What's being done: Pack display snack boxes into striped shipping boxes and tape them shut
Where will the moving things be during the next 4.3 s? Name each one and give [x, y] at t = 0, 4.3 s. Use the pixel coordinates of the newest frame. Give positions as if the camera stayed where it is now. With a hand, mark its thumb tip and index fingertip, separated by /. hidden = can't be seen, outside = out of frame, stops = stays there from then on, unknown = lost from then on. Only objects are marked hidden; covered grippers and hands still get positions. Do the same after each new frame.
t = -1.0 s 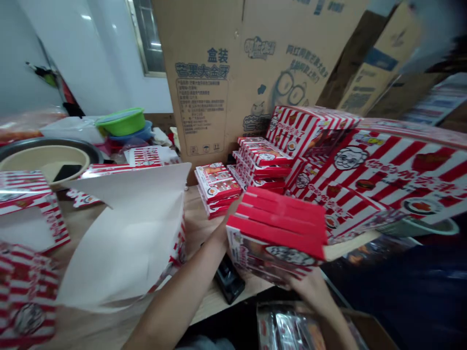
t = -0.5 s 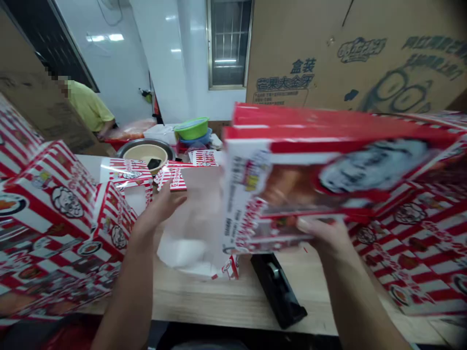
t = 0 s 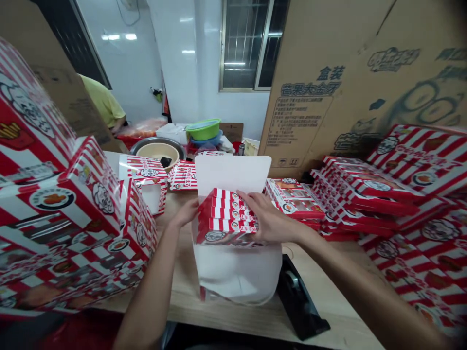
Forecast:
stack of red-striped snack boxes: [365, 187] [401, 316]
red-striped shipping box: [233, 243] [227, 228]
left hand: [210, 204]/[213, 203] [359, 303]/[388, 271]
right hand: [249, 235]/[240, 190] outside/[433, 337]

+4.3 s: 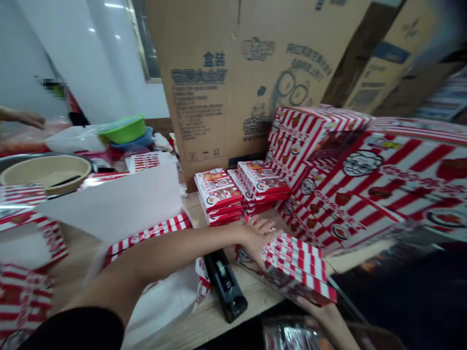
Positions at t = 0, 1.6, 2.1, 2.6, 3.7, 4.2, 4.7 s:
stack of red-striped snack boxes: [290, 265] hidden hidden [168, 285] [152, 317] [147, 286] [141, 305]
red-striped shipping box: [142, 248] [111, 318] [83, 338] [71, 324] outside outside outside
left hand: [264, 271]/[282, 233] [56, 289]/[62, 307] [74, 296]/[91, 309] outside [117, 238]/[115, 249] unknown

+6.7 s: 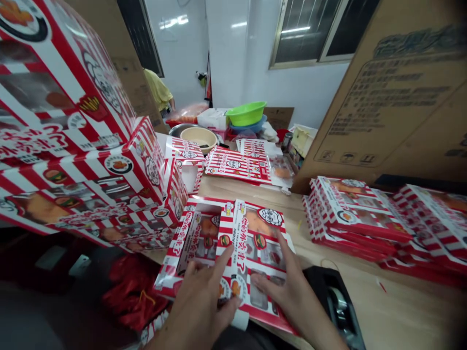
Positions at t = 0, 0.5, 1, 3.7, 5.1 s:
stack of red-striped snack boxes: [203, 241] [200, 250] [256, 243] stops
stack of red-striped snack boxes: [263, 261] [261, 272] [262, 272] [261, 220] [261, 220]
red-striped shipping box: [204, 251] [204, 256] [206, 262] [260, 242] hidden
left hand: [231, 298]/[233, 247] [172, 248]/[172, 236] [213, 218]/[225, 203] unknown
right hand: [257, 268]/[277, 232] [280, 226]/[277, 219] [271, 215]/[266, 214] [242, 263]/[248, 233] unknown

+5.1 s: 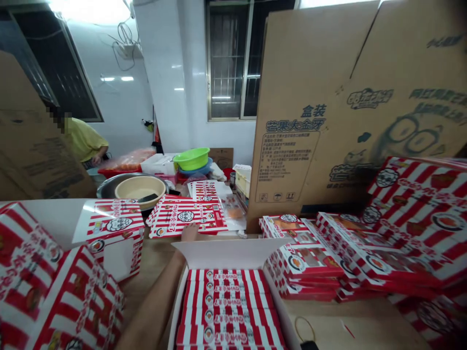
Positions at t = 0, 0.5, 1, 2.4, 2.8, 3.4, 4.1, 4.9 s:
red-striped shipping box: hidden [221, 316] [231, 345] outside outside outside outside [243, 312]

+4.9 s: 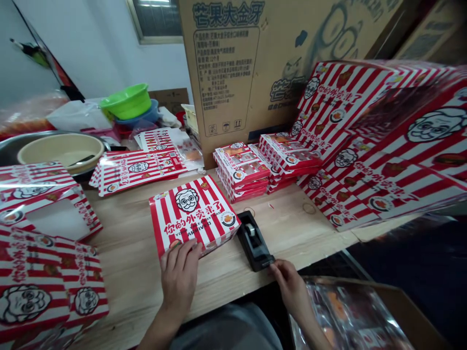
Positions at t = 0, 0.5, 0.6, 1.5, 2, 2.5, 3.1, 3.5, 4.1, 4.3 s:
piece of clear tape: [271, 262] [223, 266] [199, 252] [229, 285] [235, 343] outside [205, 278] [202, 246] [201, 247] [203, 242]
left hand: [196, 252]/[201, 246] [191, 255]/[194, 250] [191, 256]/[195, 249] [198, 269]/[213, 262] [228, 349]/[237, 318] [219, 332]/[238, 334] [199, 263]/[200, 270] [197, 233]/[198, 235] [197, 226]/[201, 221] [190, 244]/[193, 230]
right hand: [270, 263]/[271, 269] [230, 255]/[235, 248] [208, 245]/[218, 246] [241, 279]/[245, 273] [255, 336]/[266, 329] outside [221, 280]/[226, 275] [206, 245]/[213, 251] [205, 246]/[209, 257] [219, 244]/[218, 251]

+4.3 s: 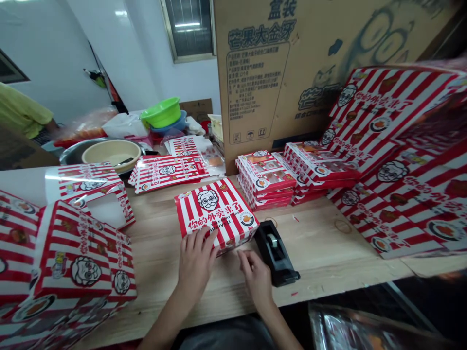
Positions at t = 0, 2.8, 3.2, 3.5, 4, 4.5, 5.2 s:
flat-folded striped shipping box: [169, 170] [115, 71] [146, 203] [236, 173] [168, 212] [156, 248] [198, 240]
left hand: [213, 245]/[215, 232] [147, 98]/[155, 102] [154, 240]/[171, 219] [193, 237]/[196, 218] [175, 235]/[176, 226] [153, 288]/[157, 287] [123, 340]/[146, 316]
right hand: [241, 250]/[239, 256] [288, 212]/[274, 208] [270, 189]/[251, 187] [287, 196]/[291, 164] [233, 254]/[206, 240] [211, 291]/[198, 247] [249, 217]/[253, 236]

